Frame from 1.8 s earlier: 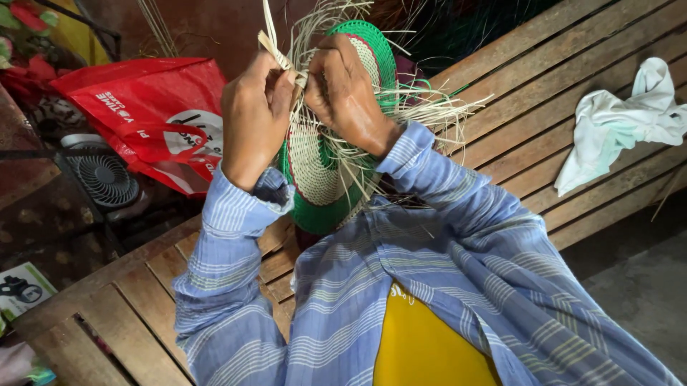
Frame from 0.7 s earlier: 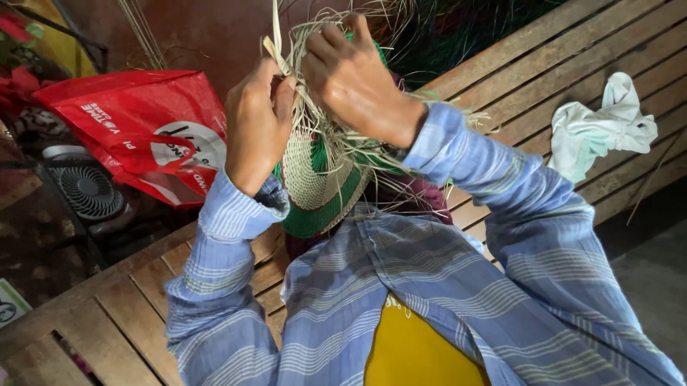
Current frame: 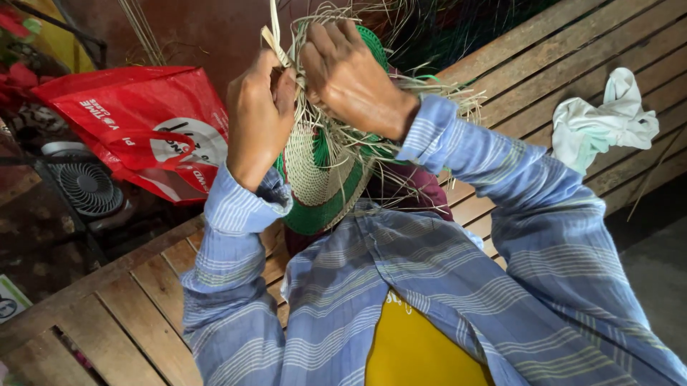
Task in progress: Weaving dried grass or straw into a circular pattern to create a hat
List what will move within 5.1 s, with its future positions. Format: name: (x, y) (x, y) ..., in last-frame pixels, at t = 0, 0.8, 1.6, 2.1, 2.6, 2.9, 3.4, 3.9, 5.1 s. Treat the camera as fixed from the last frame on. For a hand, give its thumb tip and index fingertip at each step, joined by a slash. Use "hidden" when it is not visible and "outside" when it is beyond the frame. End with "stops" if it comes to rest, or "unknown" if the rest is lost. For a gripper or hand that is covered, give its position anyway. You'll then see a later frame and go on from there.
green and cream woven straw hat: (335, 133) (324, 135) (331, 138) (334, 133) (338, 133) (338, 133) (335, 135) (335, 119) (351, 111)
left hand: (288, 74)/(280, 84) (264, 95)/(262, 96) (295, 94)/(290, 101) (286, 83)/(284, 82) (290, 86)/(286, 88) (291, 86)/(288, 89) (285, 87)/(283, 91) (292, 65)/(298, 60) (331, 58)/(332, 52)
right hand: (314, 70)/(315, 67) (386, 15)/(385, 20) (329, 87)/(322, 91) (333, 99)/(328, 96) (317, 86)/(318, 88) (313, 81)/(315, 83) (317, 74)/(315, 83) (334, 108)/(352, 105) (351, 58)/(354, 56)

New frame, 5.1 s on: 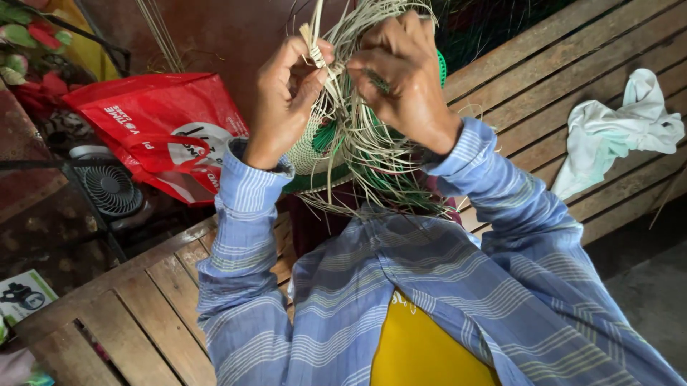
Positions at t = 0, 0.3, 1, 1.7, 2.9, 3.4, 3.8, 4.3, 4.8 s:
left hand: (329, 67)/(330, 61) (327, 66)/(326, 58) (332, 77)/(329, 48) (332, 78)/(329, 46) (338, 76)/(336, 49) (340, 75)/(335, 39) (332, 65)/(327, 37) (334, 70)/(326, 36) (338, 70)/(320, 32)
right hand: (350, 66)/(353, 65) (350, 73)/(343, 59) (370, 26)/(371, 36) (368, 49)/(359, 49) (357, 66)/(366, 43) (352, 67)/(360, 56) (356, 56)/(362, 54) (354, 58)/(358, 56) (346, 69)/(352, 50)

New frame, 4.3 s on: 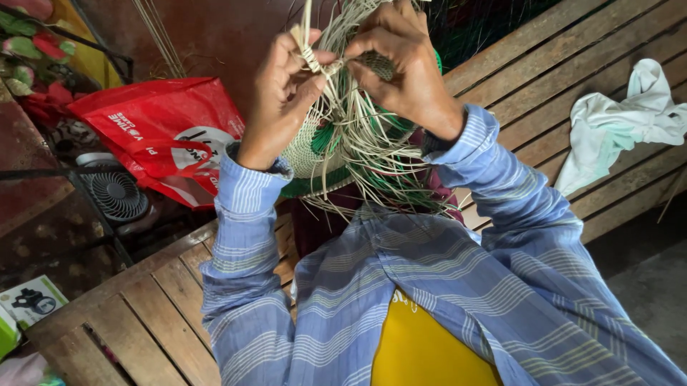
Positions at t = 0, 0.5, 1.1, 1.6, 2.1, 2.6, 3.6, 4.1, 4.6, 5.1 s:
left hand: (326, 73)/(318, 40) (330, 73)/(311, 36) (314, 71)/(295, 24) (314, 70)/(287, 18) (322, 76)/(301, 28) (324, 78)/(306, 32) (327, 79)/(302, 31) (322, 78)/(300, 31) (332, 80)/(310, 33) (323, 79)/(307, 39)
right hand: (347, 61)/(349, 59) (338, 72)/(344, 53) (328, 85)/(339, 65) (334, 60)/(339, 65) (343, 74)/(351, 73) (339, 66)/(342, 57) (341, 75)/(335, 58) (335, 70)/(325, 57) (362, 108)/(369, 118) (386, 32)/(377, 41)

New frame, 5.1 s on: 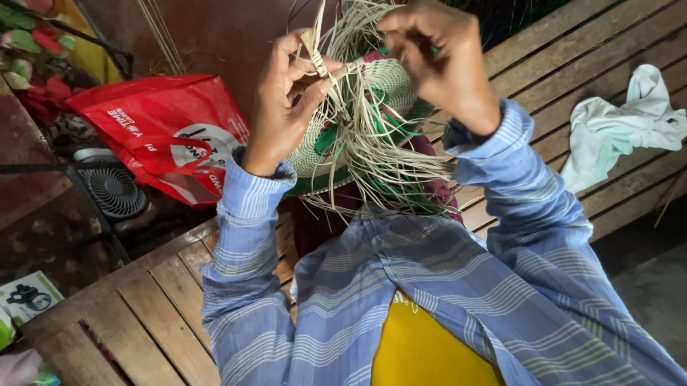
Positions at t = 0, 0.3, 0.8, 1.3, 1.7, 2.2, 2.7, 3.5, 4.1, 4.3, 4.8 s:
right hand: (393, 32)/(384, 41) (351, 77)/(345, 54) (383, 48)/(380, 46) (351, 61)/(354, 61) (350, 61)/(361, 61) (376, 57)/(358, 54) (391, 24)/(389, 20) outside/(385, 4) (367, 42)/(370, 58) (357, 68)/(371, 49) (386, 106)/(374, 115)

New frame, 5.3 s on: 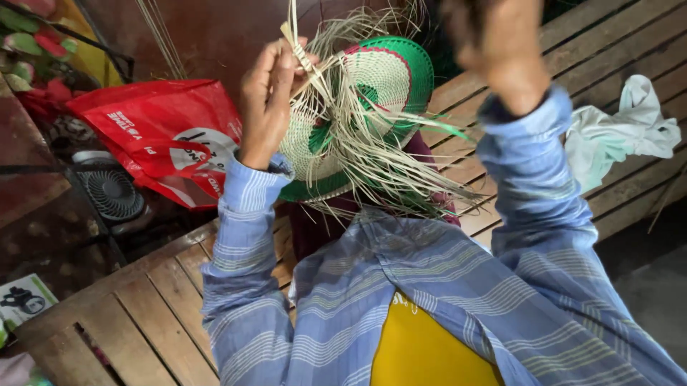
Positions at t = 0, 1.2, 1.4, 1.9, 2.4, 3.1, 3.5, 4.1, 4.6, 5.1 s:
green and cream woven straw hat: (346, 118) (346, 111) (345, 100) (328, 107) (331, 140) (324, 165) (323, 162) (353, 159) (348, 156) (352, 167)
left hand: (291, 58)/(303, 43) (289, 94)/(286, 76) (273, 131)/(259, 113) (230, 126)/(221, 112) (312, 164)/(288, 119) (213, 90)/(222, 101) (251, 174)/(241, 161) (289, 187)/(289, 188) (287, 184)/(289, 181) (283, 192)/(285, 184)
right hand: (449, 7)/(450, 7) (369, 46)/(348, 51) (376, 30)/(362, 26) (397, 48)/(391, 34) (388, 106)/(381, 101) (380, 132)/(373, 124) (378, 122)/(372, 115) (406, 86)/(398, 85) (367, 124)/(371, 115) (372, 147)/(377, 138)

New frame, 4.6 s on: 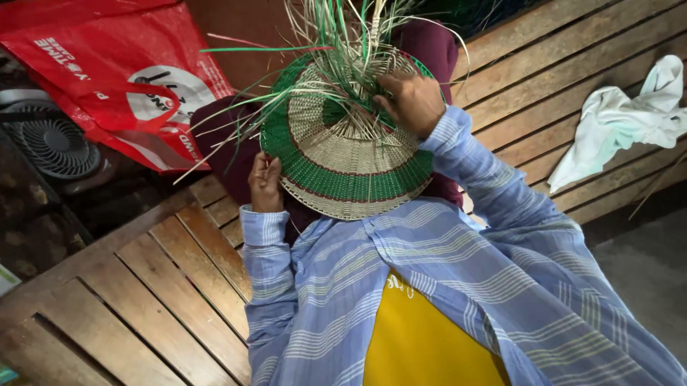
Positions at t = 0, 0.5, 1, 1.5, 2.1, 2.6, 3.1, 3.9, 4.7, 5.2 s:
green and cream woven straw hat: (350, 131) (351, 141) (336, 134) (329, 139) (330, 137) (329, 134) (319, 149) (318, 153) (323, 145) (320, 144)
left hand: (276, 159)/(278, 155) (270, 164)/(273, 153) (253, 146)/(254, 136) (242, 127)/(244, 112) (257, 133)/(242, 111) (386, 114)/(359, 101) (340, 125)/(332, 128) (267, 202)/(260, 207) (260, 201)/(253, 208) (262, 208)/(254, 216)
right hand: (375, 93)/(381, 82) (377, 120)/(385, 109) (408, 57)/(403, 59) (389, 102)/(363, 83) (429, 56)/(423, 54) (369, 168)/(372, 163) (363, 163)/(361, 161) (363, 164)/(363, 162) (399, 106)/(395, 84) (389, 81)/(387, 84)

